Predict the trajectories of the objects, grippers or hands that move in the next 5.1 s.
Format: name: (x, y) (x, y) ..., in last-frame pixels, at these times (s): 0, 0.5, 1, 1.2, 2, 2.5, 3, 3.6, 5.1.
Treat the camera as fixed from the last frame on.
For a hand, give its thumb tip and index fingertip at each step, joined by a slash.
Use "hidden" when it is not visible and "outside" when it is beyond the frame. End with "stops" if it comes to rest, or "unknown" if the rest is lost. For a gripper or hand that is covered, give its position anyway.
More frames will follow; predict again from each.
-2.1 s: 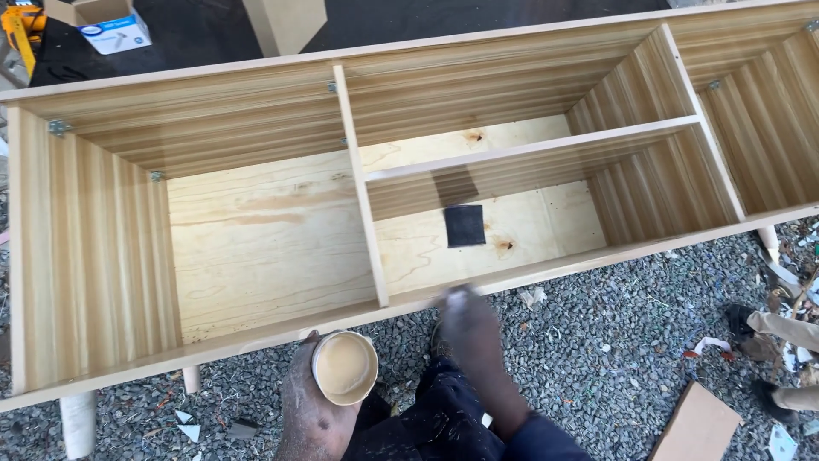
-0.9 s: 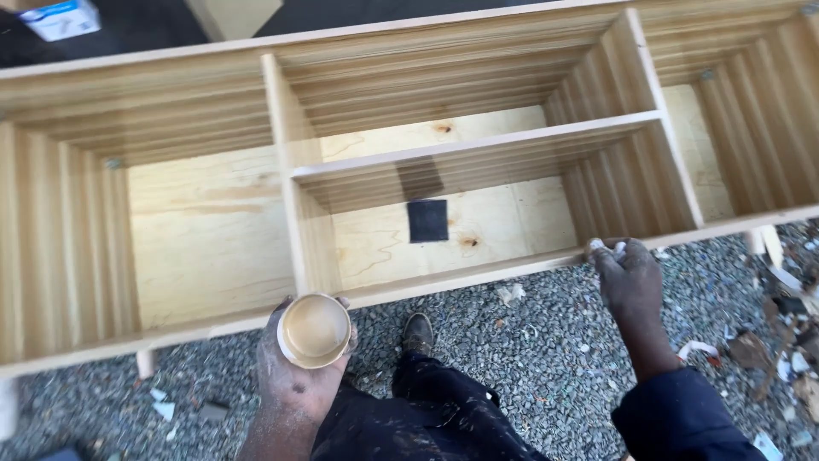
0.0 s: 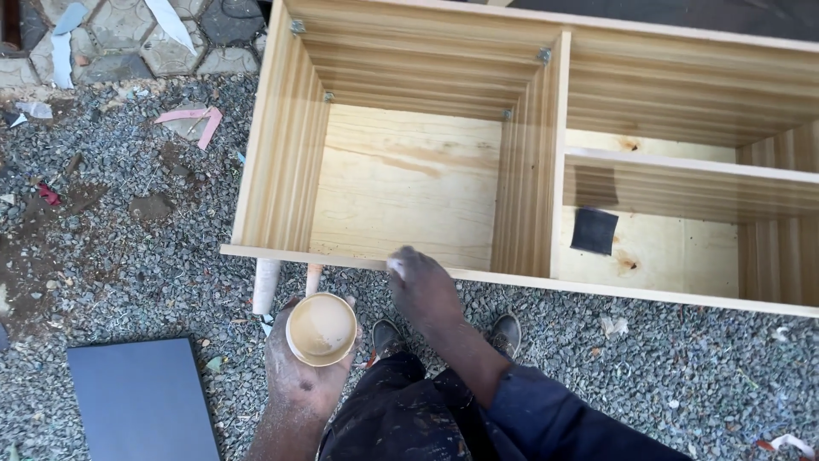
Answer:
paper cup of tan liquid: (320, 329) (301, 335) (282, 378) (288, 378) (281, 331) (273, 381) (263, 362) (284, 352) (688, 351)
white cloth wad with tan-stained tip: (397, 266) (492, 273) (231, 264) (264, 237) (385, 254) (273, 232) (345, 238) hidden (785, 396)
left hand: (297, 299)/(324, 296) (268, 319)/(287, 309) (276, 371)/(262, 351) (304, 372)/(269, 358) (239, 325)/(256, 310) (234, 374)/(252, 357) (226, 359)/(238, 345) (247, 345)/(262, 335) (648, 309)/(671, 323)
right hand: (398, 271)/(396, 264) (484, 278)/(489, 272) (240, 261)/(236, 264) (272, 240)/(279, 236) (394, 260)/(382, 251) (267, 239)/(277, 235) (347, 247)/(343, 234) (364, 277)/(379, 280) (796, 416)/(784, 402)

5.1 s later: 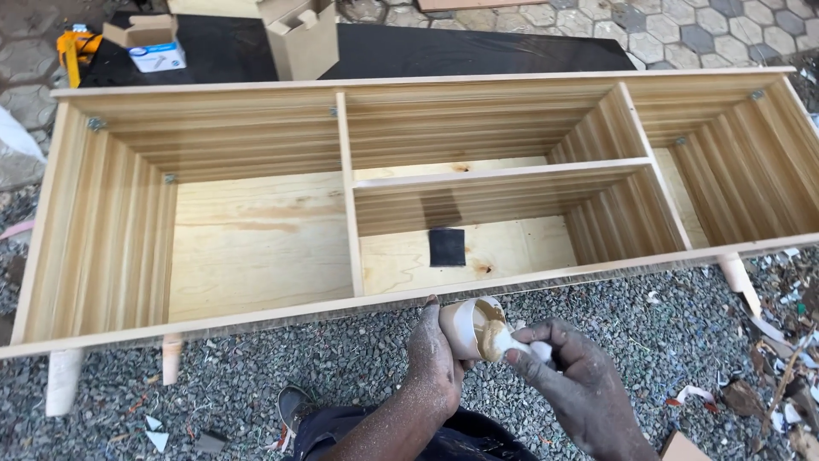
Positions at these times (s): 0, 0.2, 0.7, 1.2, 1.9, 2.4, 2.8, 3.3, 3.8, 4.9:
paper cup of tan liquid: (471, 328) (489, 335) (515, 336) (527, 336) (484, 320) (474, 294) (439, 266) (420, 259) (404, 245) (490, 256)
white cloth wad with tan-stained tip: (507, 342) (530, 360) (573, 350) (584, 360) (560, 339) (582, 285) (478, 290) (543, 274) (608, 258) (616, 272)
left hand: (431, 301)/(456, 308) (451, 303)/(473, 312) (478, 303)/(500, 313) (491, 301)/(510, 312) (459, 283)/(477, 296) (455, 257)/(470, 271) (424, 237)/(423, 239) (408, 227)/(405, 227) (391, 217)/(394, 222) (481, 224)/(471, 221)
right hand: (512, 356)/(510, 348) (544, 365)/(528, 361) (558, 353)/(548, 354) (598, 340)/(581, 345) (594, 333)/(544, 322) (584, 290)/(577, 290) (485, 303)/(478, 298) (504, 299)/(496, 314) (594, 254)/(596, 264) (606, 276)/(593, 286)

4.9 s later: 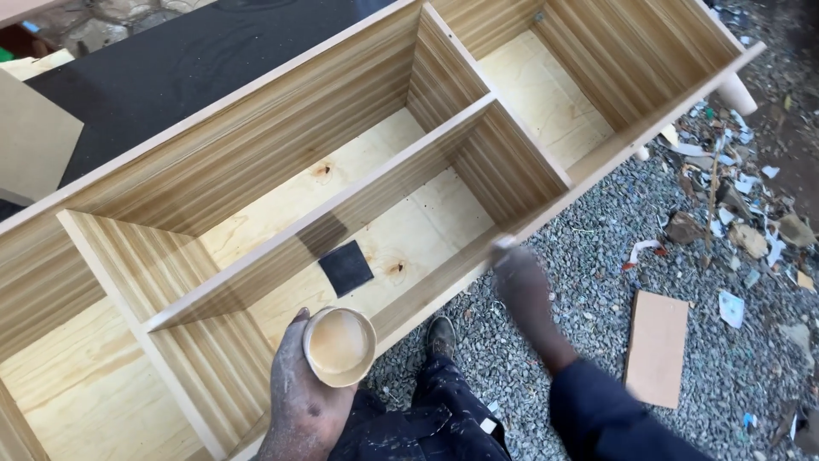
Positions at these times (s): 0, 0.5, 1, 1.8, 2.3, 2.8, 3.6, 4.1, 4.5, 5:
paper cup of tan liquid: (339, 346) (418, 319) (449, 314) (412, 314) (493, 303) (514, 292) (512, 263) (536, 231) (493, 247) (461, 253)
white cloth wad with tan-stained tip: (504, 243) (511, 240) hidden hidden (608, 209) (547, 296) (562, 293) (607, 242) (595, 179) (644, 137)
left hand: (310, 315)/(299, 314) (388, 290)/(384, 288) (421, 291)/(410, 285) (383, 291)/(378, 290) (454, 280)/(462, 274) (475, 258)/(499, 258) (464, 229)/(489, 240) (494, 206)/(508, 216) (455, 226)/(466, 229) (425, 229)/(434, 226)
right hand: (496, 253)/(488, 269) (515, 246)/(501, 251) (449, 316)/(443, 288) (423, 317)/(416, 301) (619, 221)/(608, 201) (556, 300)/(539, 290) (588, 278)/(559, 279) (622, 221)/(597, 223) (588, 186)/(584, 187) (629, 143)/(631, 142)

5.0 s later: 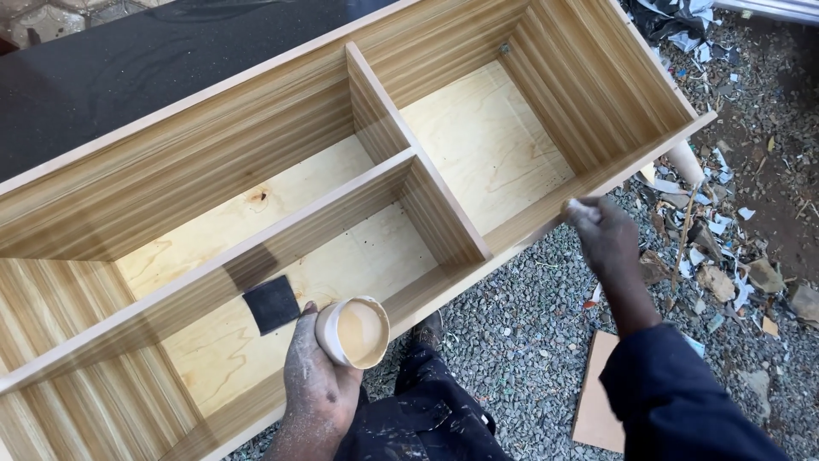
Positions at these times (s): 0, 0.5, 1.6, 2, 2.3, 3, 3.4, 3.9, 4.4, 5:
paper cup of tan liquid: (352, 333) (303, 363) (306, 362) (411, 311) (464, 273) (474, 266) (455, 280) (411, 302) (432, 289) (437, 283)
white cloth wad with tan-stained tip: (578, 210) (376, 341) hidden hidden (484, 258) (612, 185) (606, 188) (598, 192) (611, 195) (538, 229)
left hand: (312, 305)/(329, 299) (259, 334)/(282, 330) (265, 336)/(297, 324) (378, 287)/(378, 284) (430, 241)/(447, 242) (446, 234)/(445, 240) (426, 250)/(432, 253) (382, 264)/(380, 275) (402, 256)/(402, 261) (408, 246)/(410, 254)
right hand: (562, 215)/(567, 213) (385, 354)/(379, 361) (401, 342)/(397, 344) (568, 218)/(567, 216) (478, 277)/(475, 279) (616, 182)/(607, 180) (477, 273)/(461, 278) (589, 193)/(590, 192) (609, 202)/(593, 199) (536, 241)/(517, 244)

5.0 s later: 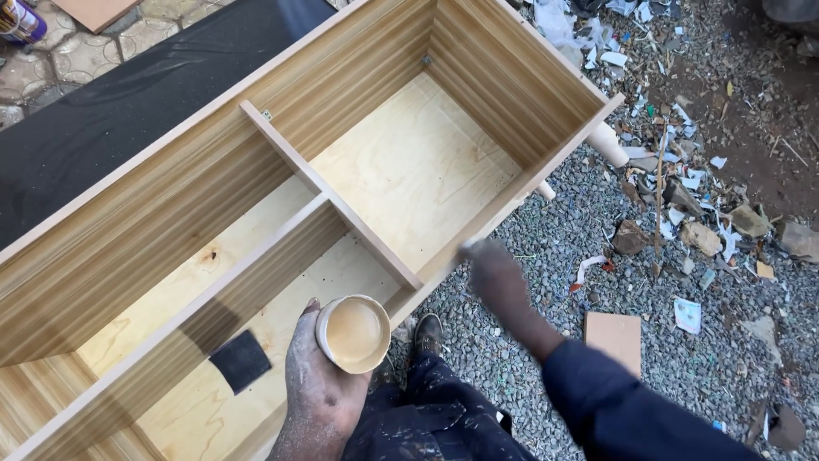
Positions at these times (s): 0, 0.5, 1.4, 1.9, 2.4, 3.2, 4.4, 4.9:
paper cup of tan liquid: (353, 334) (345, 346) (389, 369) (402, 374) (425, 368) (494, 295) (470, 258) (434, 260)
white cloth wad with tan-stained tip: (471, 245) (452, 278) (389, 391) (426, 393) (460, 401) (562, 335) (550, 199) (549, 166)
left hand: (317, 303)/(320, 311) (311, 323)/(314, 318) (347, 333)/(376, 333) (354, 340)/(387, 339) (366, 332)/(402, 334) (445, 259)/(468, 269) (428, 238)/(446, 237) (395, 235)/(403, 238)
right hand: (471, 257)/(454, 263) (381, 345)/(379, 352) (409, 413)/(385, 388) (417, 410)/(410, 388) (472, 410)/(463, 401) (557, 308)/(545, 322) (550, 202)/(541, 196) (531, 184)/(526, 177)

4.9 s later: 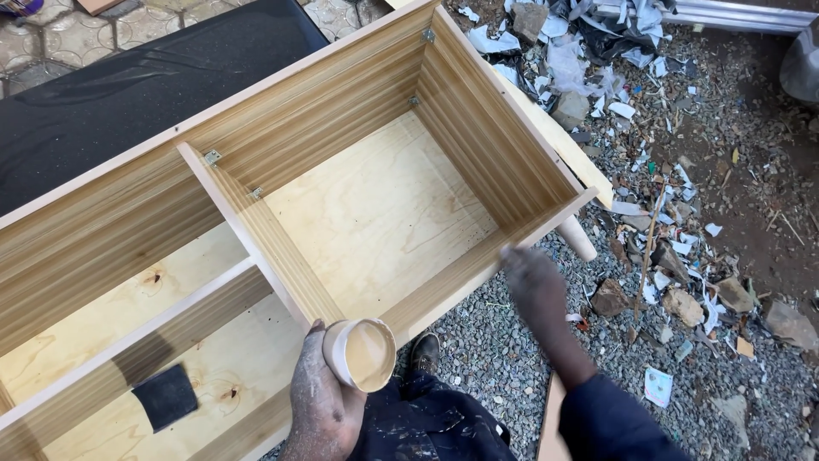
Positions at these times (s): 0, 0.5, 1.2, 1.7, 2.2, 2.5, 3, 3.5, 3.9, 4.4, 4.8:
paper cup of tan liquid: (360, 355) (391, 334) (316, 402) (326, 401) (404, 351) (454, 310) (490, 286) (488, 279) (460, 292) (481, 277) (495, 284)
white cloth wad with tan-stained tip: (509, 255) (523, 237) (381, 350) (486, 282) (571, 204) (538, 241) (541, 228) (544, 215) (606, 210) (581, 200) (632, 167)
left hand: (320, 322)/(331, 324) (349, 299)/(372, 301) (272, 384)/(279, 385) (290, 373)/(284, 373) (368, 318)/(377, 316) (417, 276)/(433, 275) (454, 250)/(473, 251) (467, 250)/(455, 248) (443, 269)/(441, 258) (450, 239)/(465, 241) (466, 245)/(468, 246)
right hand: (488, 272)/(484, 261) (514, 241)/(508, 255) (382, 353)/(384, 350) (471, 284)/(468, 294) (556, 213)/(554, 220) (540, 235)/(530, 239) (574, 214)/(586, 231) (536, 228)/(534, 218) (604, 214)/(602, 209) (569, 215)/(567, 217) (598, 193)/(602, 193)

